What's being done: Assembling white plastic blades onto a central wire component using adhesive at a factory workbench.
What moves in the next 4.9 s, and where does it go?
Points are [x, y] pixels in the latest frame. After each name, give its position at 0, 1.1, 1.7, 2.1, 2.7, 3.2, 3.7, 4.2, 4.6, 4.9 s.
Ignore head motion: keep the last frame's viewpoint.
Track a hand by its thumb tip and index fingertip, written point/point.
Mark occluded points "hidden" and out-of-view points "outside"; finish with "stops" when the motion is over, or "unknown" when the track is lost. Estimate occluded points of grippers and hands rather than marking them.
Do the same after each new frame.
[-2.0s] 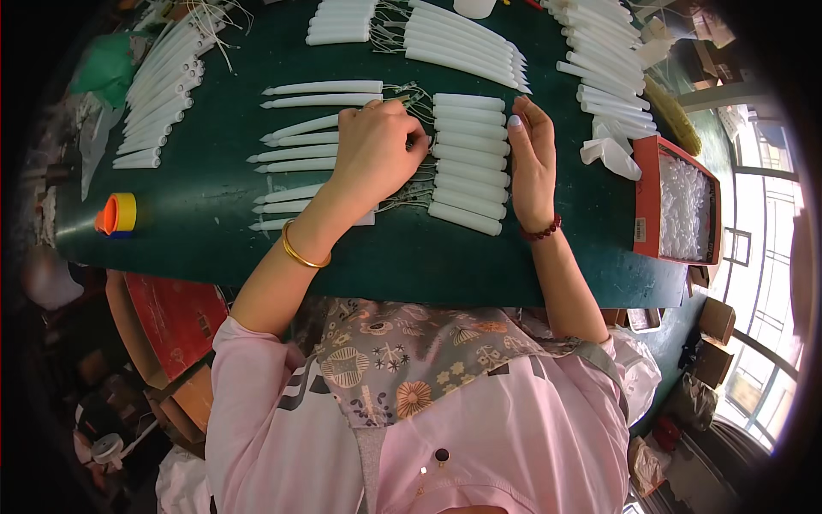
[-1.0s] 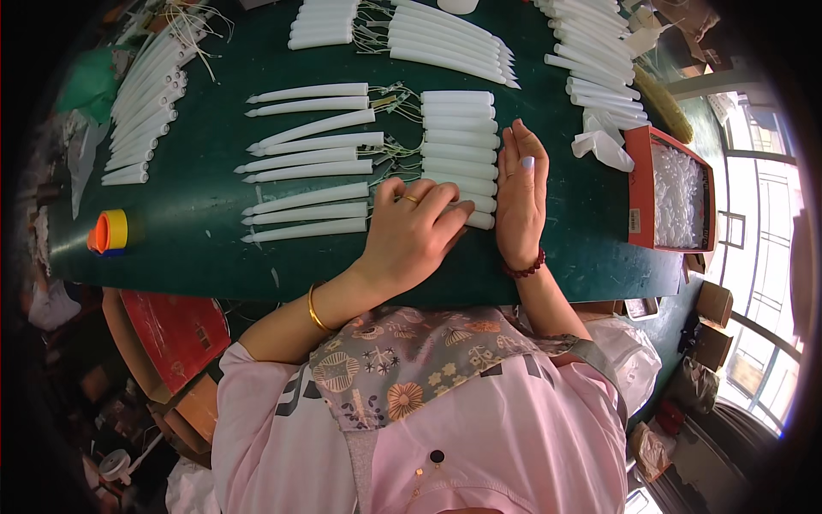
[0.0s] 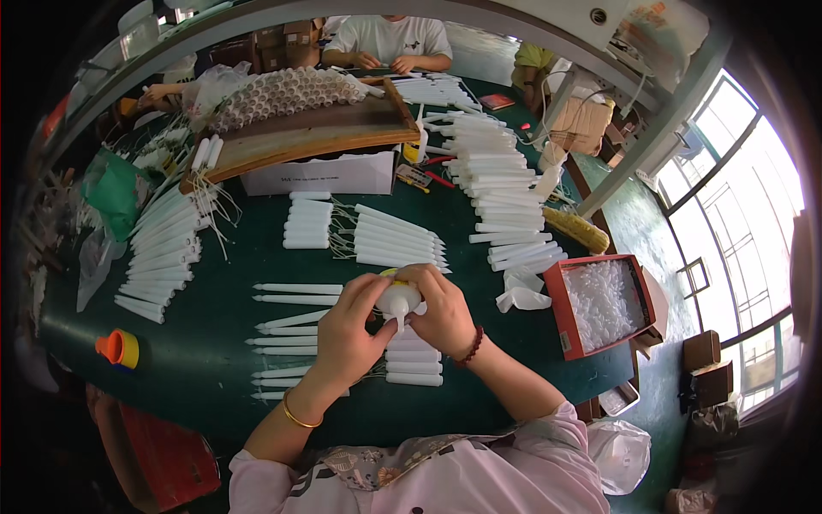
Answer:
glue bottle with yellow label: [399, 297] [411, 276] [396, 296] [394, 298] [391, 299] [391, 299] [394, 290] [406, 270] [400, 271] [402, 264]
left hand: [393, 322]/[387, 276] [411, 419]/[417, 405] stops
right hand: [403, 305]/[401, 273] [417, 240]/[407, 250] [398, 258]/[391, 266] [395, 266]/[389, 272] [392, 268]/[386, 269] [388, 271]/[384, 269] [393, 255]/[388, 258] [423, 237]/[413, 241] [401, 235]/[396, 236] [403, 224]/[401, 226]

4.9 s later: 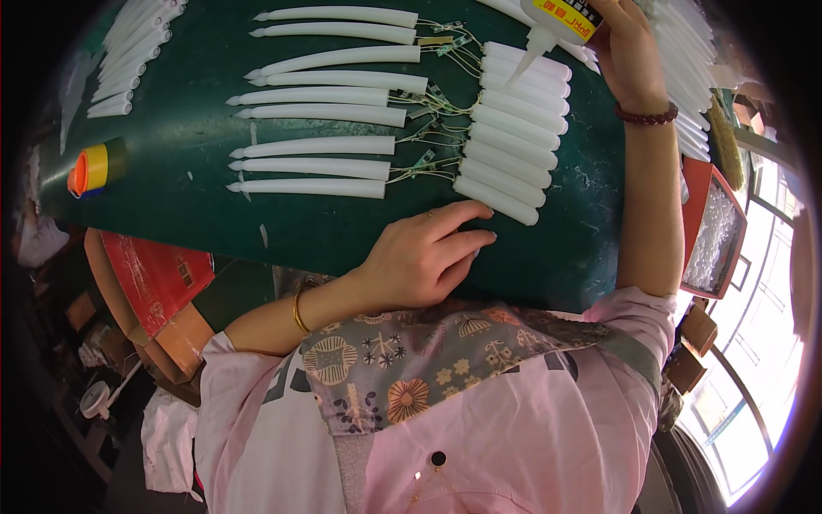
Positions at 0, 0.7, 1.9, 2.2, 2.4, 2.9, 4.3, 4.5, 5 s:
glue bottle with yellow label: [561, 14] [573, 6] outside outside outside outside [625, 6] [628, 20] [628, 20]
left hand: [464, 253]/[488, 241] [467, 254]/[486, 239] [464, 253]/[487, 240] [463, 253]/[486, 241] [464, 252]/[488, 239] [468, 253]/[488, 240] [461, 238]/[481, 225] [445, 256]/[467, 246] [376, 205]/[383, 181]
right hand: outside outside outside outside outside outside [621, 27]/outside [546, 111]/[529, 108] [478, 226]/[480, 198]

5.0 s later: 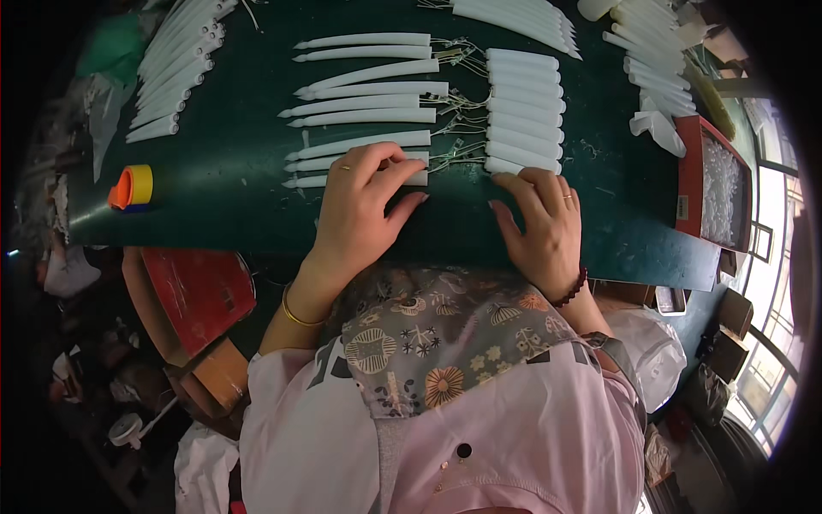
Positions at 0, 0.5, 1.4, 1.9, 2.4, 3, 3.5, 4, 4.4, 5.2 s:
white two-part wired plastic candle: [417, 177] [416, 194] [435, 217] [433, 229] [416, 236] [434, 214] [437, 229] [439, 249] [440, 252] [437, 237]
left hand: [414, 197]/[419, 172] [441, 207]/[439, 176] [434, 226]/[441, 198] [434, 234]/[444, 210] [438, 245]/[405, 231] [431, 225]/[441, 197] [440, 245]/[443, 215] [431, 263]/[446, 232] [437, 266]/[449, 234] [457, 250]/[445, 221]
right hand: [504, 206]/[501, 178] [493, 219]/[491, 197] [470, 234]/[477, 234] [472, 242]/[481, 242] [467, 260]/[444, 224] [477, 250]/[459, 215] [487, 250]/[468, 225] [479, 270]/[474, 248] [474, 273]/[474, 256] [510, 185]/[519, 165]

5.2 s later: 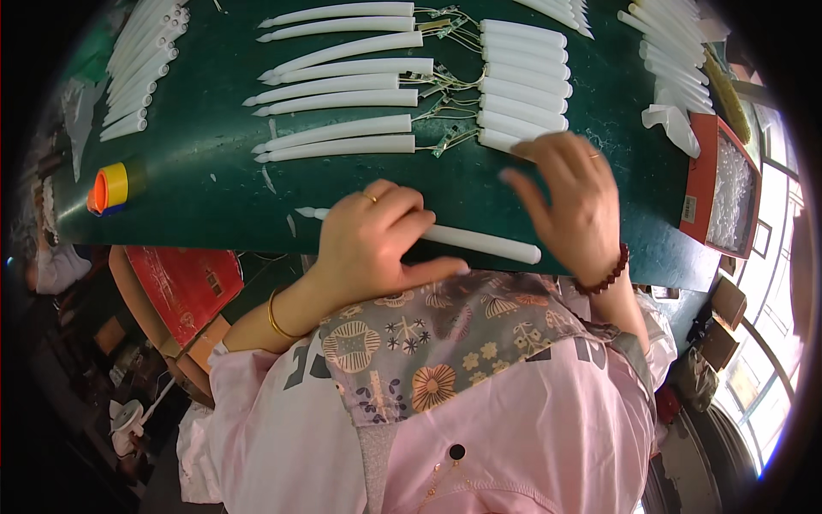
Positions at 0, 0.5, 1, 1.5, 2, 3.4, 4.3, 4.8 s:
white two-part wired plastic candle: [403, 144] [404, 176] [411, 185] [423, 198] [417, 213] [425, 239] [426, 216] [426, 221]
left hand: [446, 246]/[434, 215] [444, 188]/[438, 173] [410, 196]/[418, 169] [420, 211]/[432, 180] [438, 237]/[413, 210] [426, 247]/[435, 210] [436, 226]/[445, 196] [421, 151]/[410, 113]
right hand: [509, 176]/[521, 154] [487, 199]/[483, 168] [474, 207]/[479, 203] [474, 217]/[482, 220] [454, 244]/[448, 210] [485, 257]/[464, 228] [475, 236]/[478, 212] [512, 157]/[509, 126]

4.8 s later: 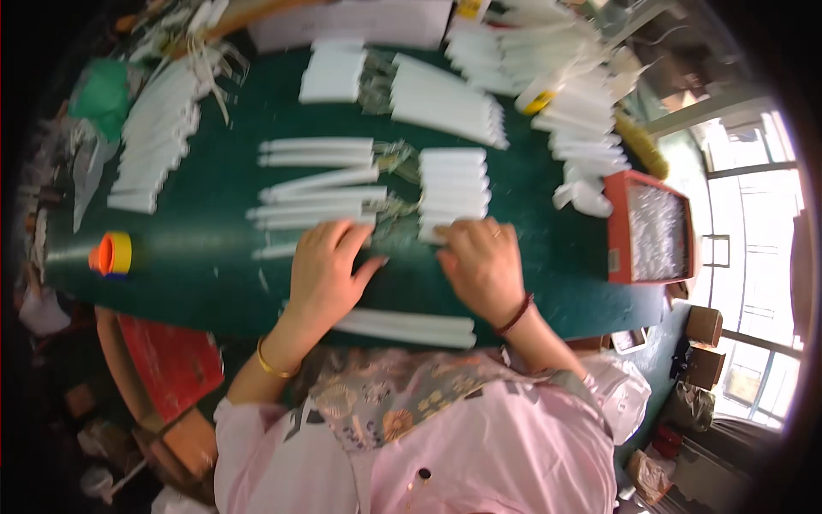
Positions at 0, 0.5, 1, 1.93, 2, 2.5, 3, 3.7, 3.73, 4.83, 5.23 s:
white two-part wired plastic candle: [360, 242] [368, 257] [382, 281] [372, 286] [369, 286] [370, 278] [375, 273] [385, 272] [383, 272] [380, 298] [382, 301]
left hand: [378, 259]/[369, 231] [383, 256]/[379, 248] [389, 290]/[394, 277] [399, 299]/[368, 284] [394, 291]/[360, 283] [384, 279]/[361, 276] [384, 290]/[364, 270] [402, 283]/[396, 261] [398, 282]/[394, 259] [379, 310]/[384, 289] [393, 309]/[395, 287]
right hand: [446, 256]/[440, 234] [430, 267]/[433, 245] [425, 288]/[420, 270] [411, 302]/[404, 274] [412, 306]/[399, 268] [415, 291]/[409, 268] [410, 296]/[399, 275] [430, 296]/[421, 260] [430, 295]/[422, 260] [415, 310]/[422, 291] [421, 312]/[429, 292]

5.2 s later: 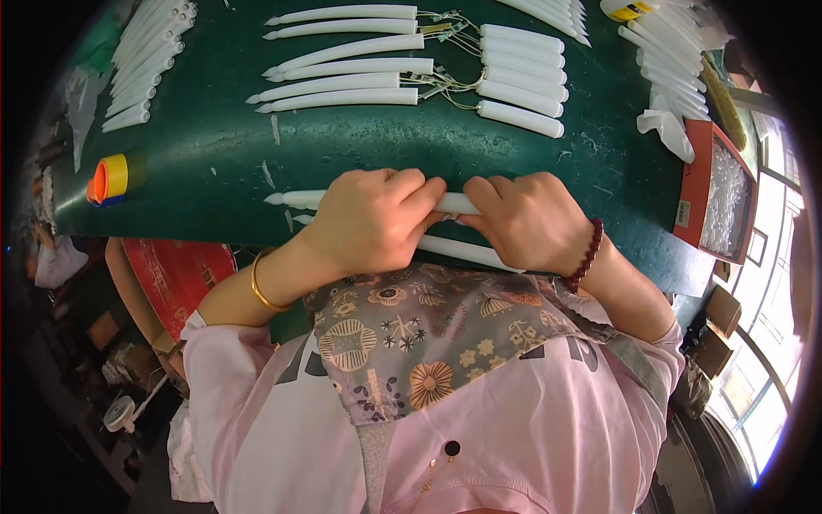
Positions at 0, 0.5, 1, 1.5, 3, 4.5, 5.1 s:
white two-part wired plastic candle: [421, 202] [423, 163] [422, 206] [422, 206] [422, 206] hidden hidden
white two-part wired plastic candle: [406, 96] [406, 96] [412, 136] [416, 170] [425, 181] [420, 195] [420, 194]
left hand: [433, 213]/[438, 185] [438, 181]/[436, 156] [426, 147]/[424, 122] [447, 173]/[478, 125] [437, 210]/[424, 176] [415, 205]/[427, 179] [425, 208]/[445, 180]
right hand: [467, 220]/[480, 197] [493, 160]/[495, 137] [505, 170]/[501, 147] [462, 147]/[463, 162] [443, 200]/[456, 189] [464, 222]/[472, 197] [465, 225]/[490, 207]

